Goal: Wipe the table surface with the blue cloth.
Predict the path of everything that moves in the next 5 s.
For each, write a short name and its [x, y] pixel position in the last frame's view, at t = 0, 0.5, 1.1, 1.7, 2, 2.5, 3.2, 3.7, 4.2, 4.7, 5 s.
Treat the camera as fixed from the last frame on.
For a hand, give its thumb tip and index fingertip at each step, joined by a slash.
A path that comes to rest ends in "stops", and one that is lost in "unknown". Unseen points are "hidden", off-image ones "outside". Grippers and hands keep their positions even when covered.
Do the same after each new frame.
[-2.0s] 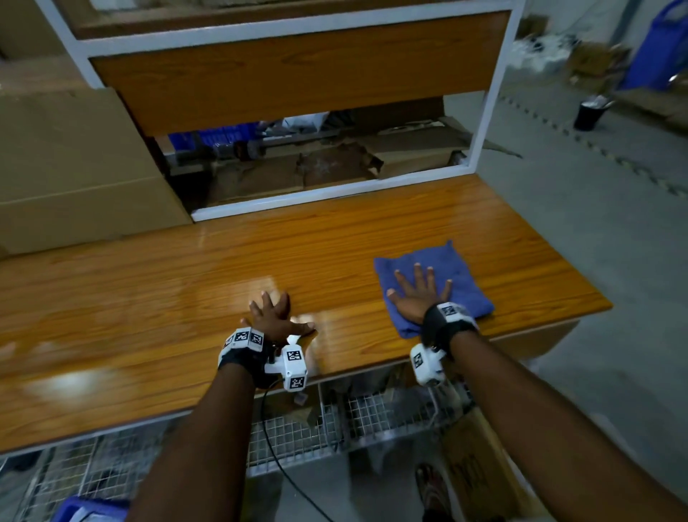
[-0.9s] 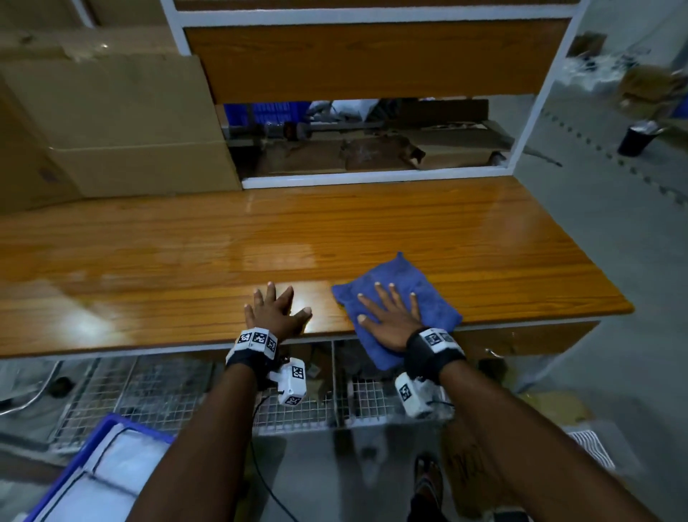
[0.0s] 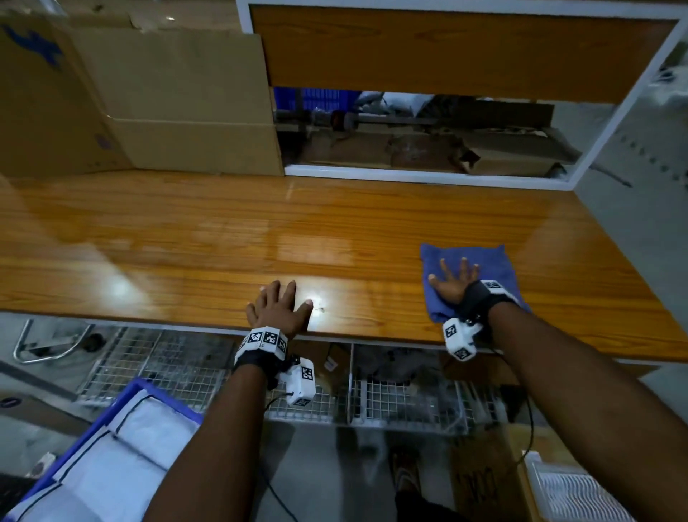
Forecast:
blue cloth: [471, 282] [401, 266] [440, 245] [422, 208] [385, 204] [391, 200] [394, 250] [434, 294] [436, 304] [371, 278] [324, 271]
left hand: [310, 302]/[294, 282] [325, 284]/[300, 268] [356, 268]/[317, 255] [334, 284]/[300, 264] [331, 288]/[298, 266] [331, 288]/[301, 266] [327, 296]/[300, 271] [319, 308]/[298, 286] [311, 326]/[299, 302] [269, 314]/[249, 295] [245, 304]/[220, 290]
right hand: [423, 282]/[440, 266] [364, 276]/[370, 257] [403, 252]/[409, 235] [389, 215]/[394, 204] [357, 216]/[358, 204] [361, 206]/[366, 195] [356, 261]/[362, 241] [389, 292]/[404, 272] [388, 304]/[402, 283] [329, 290]/[339, 266] [289, 289]/[293, 265]

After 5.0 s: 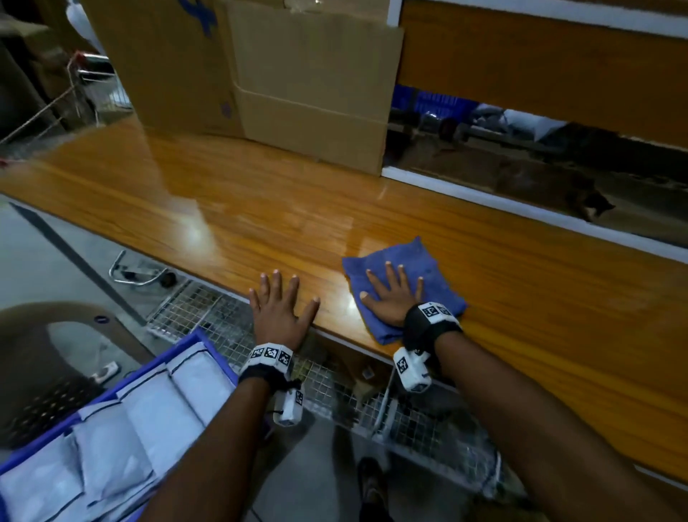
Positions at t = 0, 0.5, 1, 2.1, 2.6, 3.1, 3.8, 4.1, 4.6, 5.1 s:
blue cloth: [402, 288] [405, 264] [422, 251] [398, 205] [463, 226] [431, 290] [434, 320] [374, 311] [338, 282] [310, 261]
left hand: [317, 300]/[296, 277] [312, 292]/[290, 270] [318, 280]/[291, 264] [354, 252]/[312, 236] [356, 254]/[313, 237] [343, 280]/[316, 251] [300, 291]/[289, 265] [286, 288]/[276, 267] [260, 286]/[256, 270] [241, 276]/[240, 262]
right hand: [362, 296]/[370, 272] [365, 270]/[376, 250] [383, 253]/[394, 236] [367, 212]/[373, 199] [421, 225]/[434, 215] [395, 305]/[396, 275] [386, 324]/[398, 295] [336, 319]/[346, 292] [311, 304]/[308, 278] [286, 285]/[281, 262]

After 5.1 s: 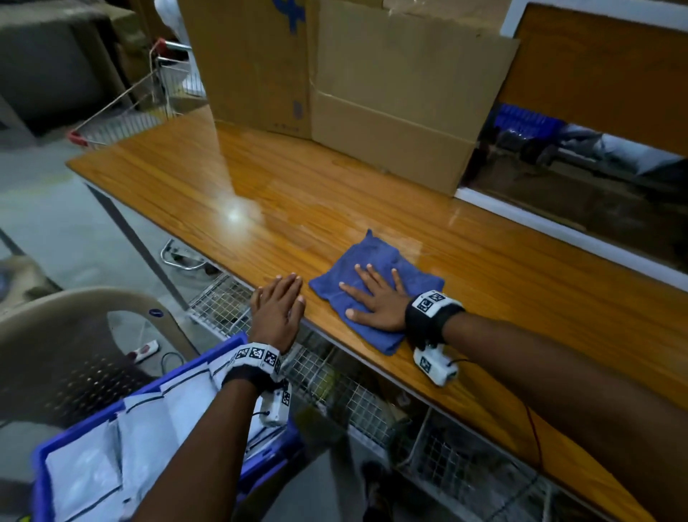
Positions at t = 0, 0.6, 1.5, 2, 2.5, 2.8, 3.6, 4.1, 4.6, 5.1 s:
blue cloth: [375, 290] [405, 253] [381, 188] [353, 213] [332, 275] [400, 325] outside outside [596, 364] [582, 292]
left hand: [302, 298]/[300, 279] [306, 280]/[289, 258] [290, 267]/[272, 243] [285, 266]/[270, 244] [248, 271]/[249, 256] [278, 284]/[267, 287] [523, 391]/[496, 366] [527, 381]/[492, 338] [466, 331]/[421, 281] [439, 312]/[402, 265]
right hand: [348, 313]/[343, 285] [375, 270]/[376, 249] [359, 201]/[363, 186] [325, 230]/[327, 213] [297, 286]/[309, 265] [358, 325]/[369, 298] [661, 456]/[684, 434] outside [521, 346]/[536, 323] [526, 277]/[547, 270]

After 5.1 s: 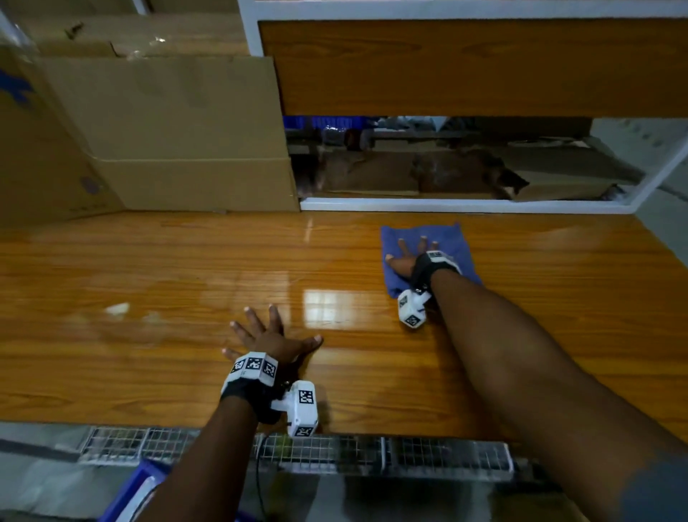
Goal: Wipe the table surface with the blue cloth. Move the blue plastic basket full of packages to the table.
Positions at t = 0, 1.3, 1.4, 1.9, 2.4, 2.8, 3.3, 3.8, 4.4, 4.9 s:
blue cloth: [429, 257] [604, 380] [627, 387] outside outside outside outside outside outside hidden
left hand: [323, 339]/[274, 307] [502, 412]/[457, 356] [536, 423]/[491, 365] [663, 469]/[623, 401] [678, 489]/[661, 422] [684, 489]/[665, 424] [680, 496]/[665, 425] [640, 498]/[627, 464] outside outside
right hand: [387, 261]/[402, 244] [620, 418]/[602, 390] [667, 441]/[646, 410] outside outside outside outside outside [473, 512]/outside outside

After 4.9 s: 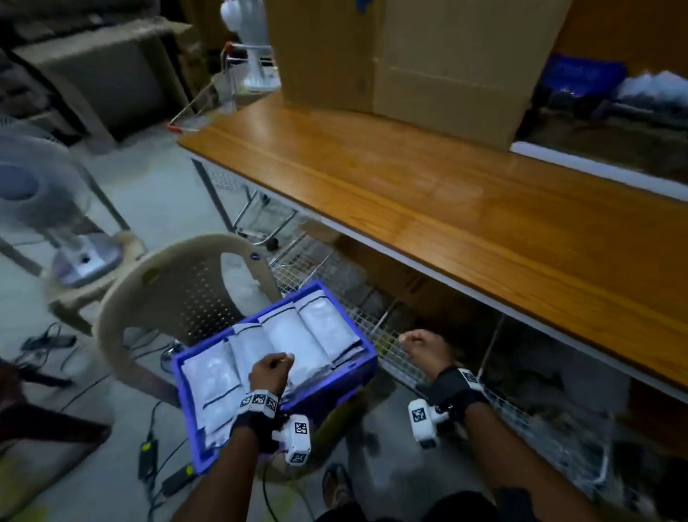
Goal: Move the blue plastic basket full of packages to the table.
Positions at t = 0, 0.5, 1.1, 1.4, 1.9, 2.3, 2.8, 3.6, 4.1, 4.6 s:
blue plastic basket of white packages: [274, 368] [274, 368] [272, 356] [272, 358] [274, 358] [268, 366] [267, 384] [287, 414] [467, 317] [659, 258]
left hand: [298, 356]/[294, 362] [223, 353]/[209, 369] [176, 373]/[190, 404] [179, 383]/[196, 408] [181, 386]/[193, 409] [164, 397]/[182, 420] [134, 413]/[156, 444] outside/[9, 513] [152, 257]/[164, 294] [426, 129]/[407, 192]
right hand: [401, 342]/[403, 348] [338, 306]/[341, 312] [336, 300]/[346, 319] [333, 300]/[343, 322] [330, 299]/[343, 324] [333, 298]/[345, 325] [352, 305]/[365, 331] [433, 267]/[419, 286] [643, 185]/[587, 232] outside

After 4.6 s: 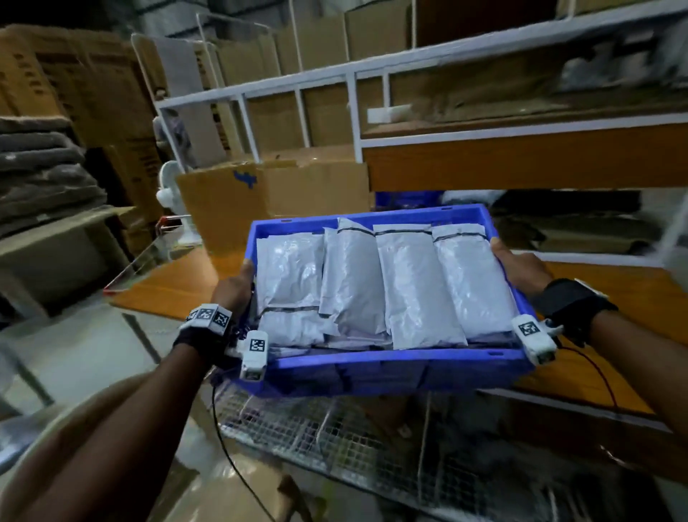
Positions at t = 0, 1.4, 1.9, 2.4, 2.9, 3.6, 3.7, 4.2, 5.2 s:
blue plastic basket of white packages: [382, 299] [505, 295] [503, 295] [506, 295] [556, 299] [634, 320] [644, 321] [654, 326] outside
left hand: [247, 262]/[253, 299] [405, 241]/[405, 256] [432, 261]/[427, 261] [437, 297]/[450, 271] [567, 318]/[513, 289] [582, 324]/[555, 299] [595, 336]/[565, 305] [589, 357]/[567, 319] [634, 334]/[608, 300]
right hand: [487, 236]/[489, 270] [626, 265]/[633, 274] [637, 292]/[651, 299] [663, 317]/[674, 321] outside/[686, 331] [666, 369]/[677, 345] [665, 368]/[681, 339] outside outside

